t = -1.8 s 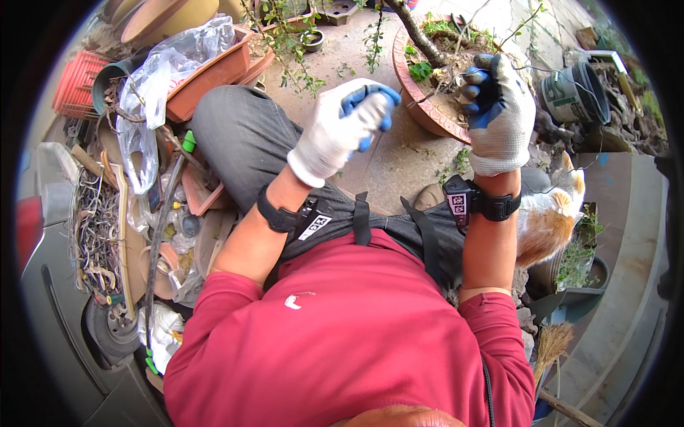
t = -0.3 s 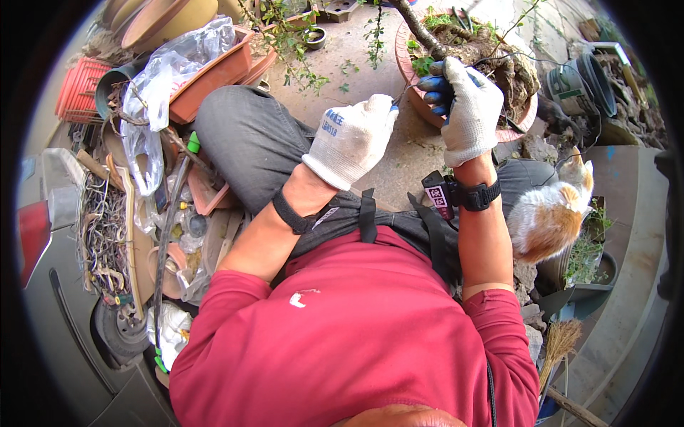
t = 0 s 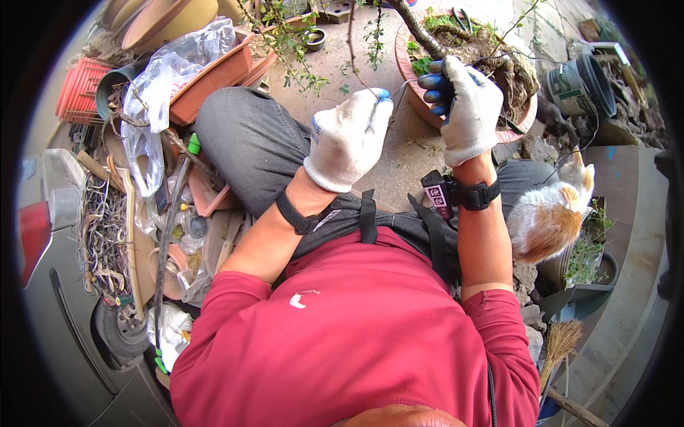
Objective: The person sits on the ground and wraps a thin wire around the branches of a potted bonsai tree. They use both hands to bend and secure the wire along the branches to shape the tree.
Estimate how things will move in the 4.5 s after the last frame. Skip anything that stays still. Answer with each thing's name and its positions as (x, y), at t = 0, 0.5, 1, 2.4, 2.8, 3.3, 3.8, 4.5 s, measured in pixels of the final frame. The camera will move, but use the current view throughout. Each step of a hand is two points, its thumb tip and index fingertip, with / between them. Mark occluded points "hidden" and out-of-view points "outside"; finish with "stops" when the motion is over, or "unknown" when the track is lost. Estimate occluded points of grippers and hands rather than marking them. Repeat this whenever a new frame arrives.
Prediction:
thin dark wire: (502, 56) (502, 55) (512, 50) (515, 55) (395, 110) (362, 189) hidden hidden
thin brown twig: (353, 53) (426, 46) (424, 91) (367, 118) (492, 107) (485, 113) (472, 108) (434, 64)
left hand: (386, 106)/(383, 94) (390, 120)/(380, 119) (397, 133)/(388, 147) (267, 173)/(261, 189) (290, 147)/(277, 178) (378, 121)/(361, 146) (354, 61)/(377, 110) (324, 24)/(423, 27)
right hand: (453, 61)/(434, 66) (450, 62)/(433, 67) (465, 58)/(442, 63) (469, 55)/(451, 62) (427, 76)/(418, 89) (385, 191)/(401, 188) (541, 131)/(545, 110) (430, 125)/(432, 124)

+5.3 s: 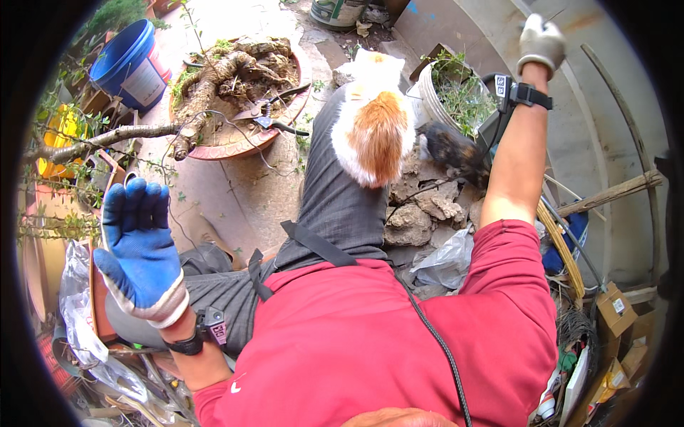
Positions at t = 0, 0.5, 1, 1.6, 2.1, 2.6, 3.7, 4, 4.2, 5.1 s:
thin dark wire: (176, 222) (175, 246) (175, 267) (188, 258) (197, 252) hidden (114, 272) (87, 247) (152, 176) hidden
left hand: (92, 267)/(118, 187) (108, 250)/(132, 198) (144, 214)/(165, 206) (77, 232)/(73, 227) (170, 203)/(157, 196) (168, 223)/(166, 212) (77, 331)/(81, 330) (59, 340)/(47, 323) (74, 310)/(50, 295) (111, 252)/(69, 219)
right hand: (525, 23)/(530, 27) (475, 53)/(481, 56) (342, 92)/(332, 60) (191, 217)/(195, 201) (194, 121)/(190, 108) (162, 206)/(148, 193) (267, 156)/(259, 180) (264, 132)/(251, 151) (264, 132)/(254, 153) (123, 118)/(118, 115)

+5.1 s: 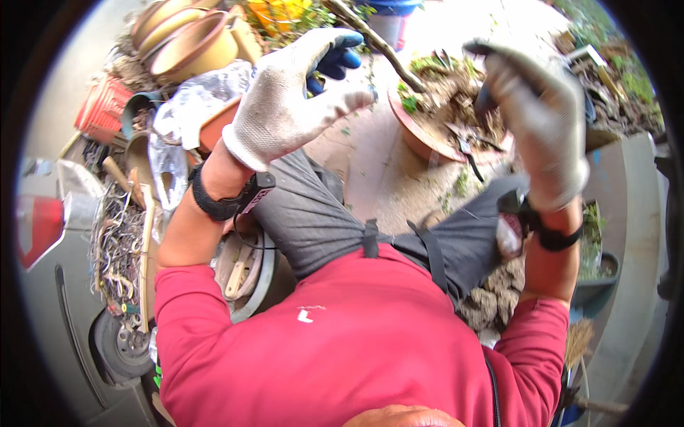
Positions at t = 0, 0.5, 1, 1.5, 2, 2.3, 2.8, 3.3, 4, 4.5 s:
thin dark wire: hidden hidden (499, 137) (440, 98) (427, 54) (438, 35) outside outside outside outside
left hand: (368, 96)/(359, 42) (436, 183)/(436, 167) (389, 190)/(397, 186) (371, 65)/(382, 77) (439, 62)/(445, 53) (377, 47)/(370, 53) (272, 28)/(263, 40) (224, 18)/(221, 23) outside unknown

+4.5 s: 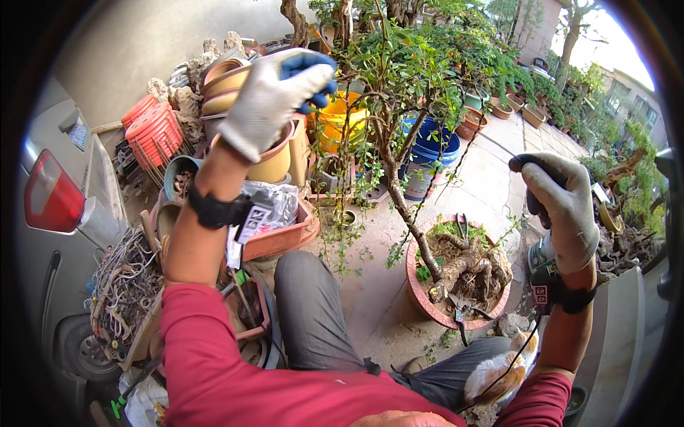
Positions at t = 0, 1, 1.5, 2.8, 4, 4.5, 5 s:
thin dark wire: (438, 120) (472, 138) (450, 139) hidden (481, 150) (508, 136) (531, 130)
left hand: (328, 68)/(334, 72) (377, 43)/(411, 28) (315, 60)/(309, 51) (300, 131)/(296, 131) (303, 141)/(304, 146) (298, 135)/(294, 130) (235, 122)/(215, 114)
right hand: (526, 169)/(512, 169) (532, 186)/(517, 183) (528, 195)/(513, 192) unknown

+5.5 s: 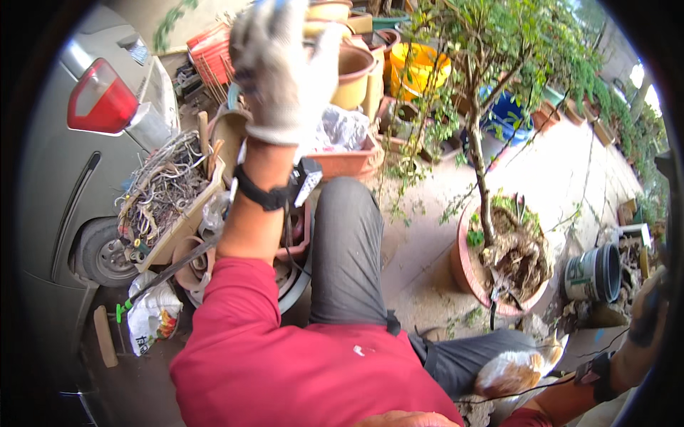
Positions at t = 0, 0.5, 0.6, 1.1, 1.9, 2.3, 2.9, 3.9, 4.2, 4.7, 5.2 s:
thin dark wire: (636, 114) hidden hidden hidden (651, 155) (626, 125) (631, 161) (542, 144) (479, 124) (506, 100) (499, 111)
left hand: (335, 20)/outside outside outside outside outside outside (387, 150)/(390, 127) (452, 161)/(452, 152) (449, 167)/(447, 165) (412, 163)/(425, 144) (326, 86)/(368, 76)

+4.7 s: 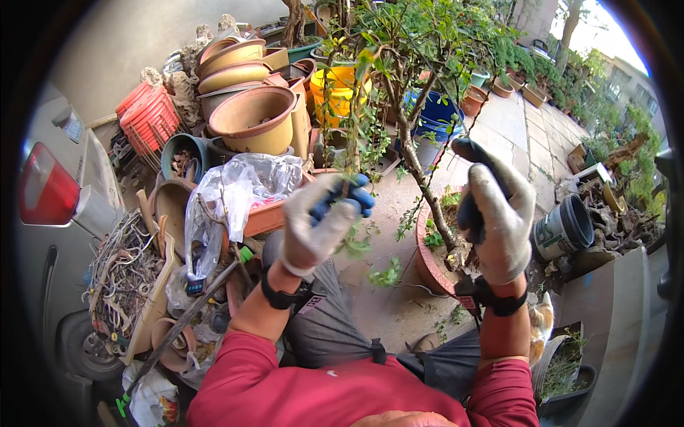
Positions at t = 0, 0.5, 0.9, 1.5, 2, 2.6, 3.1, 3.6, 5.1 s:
thin dark wire: (433, 112) (428, 123) (416, 118) (400, 94) (413, 121) (401, 126) (399, 111) (398, 102) (410, 101)
left hand: (351, 206)/(360, 179) (248, 144)/(287, 124) (347, 68)/(347, 53) (376, 55)/(376, 50) (362, 47)/(372, 50) (362, 52)/(368, 51) (365, 47)/(375, 53) (362, 63)/(371, 56) (381, 44)/(373, 21)
right hand: (475, 168)/(457, 146) (461, 175)/(447, 160) (450, 166)/(436, 154) (425, 140)/(414, 126) (430, 176)/(415, 162) (406, 173)/(398, 158) (401, 147)/(394, 133) (413, 138)/(405, 124) (419, 140)/(412, 126)

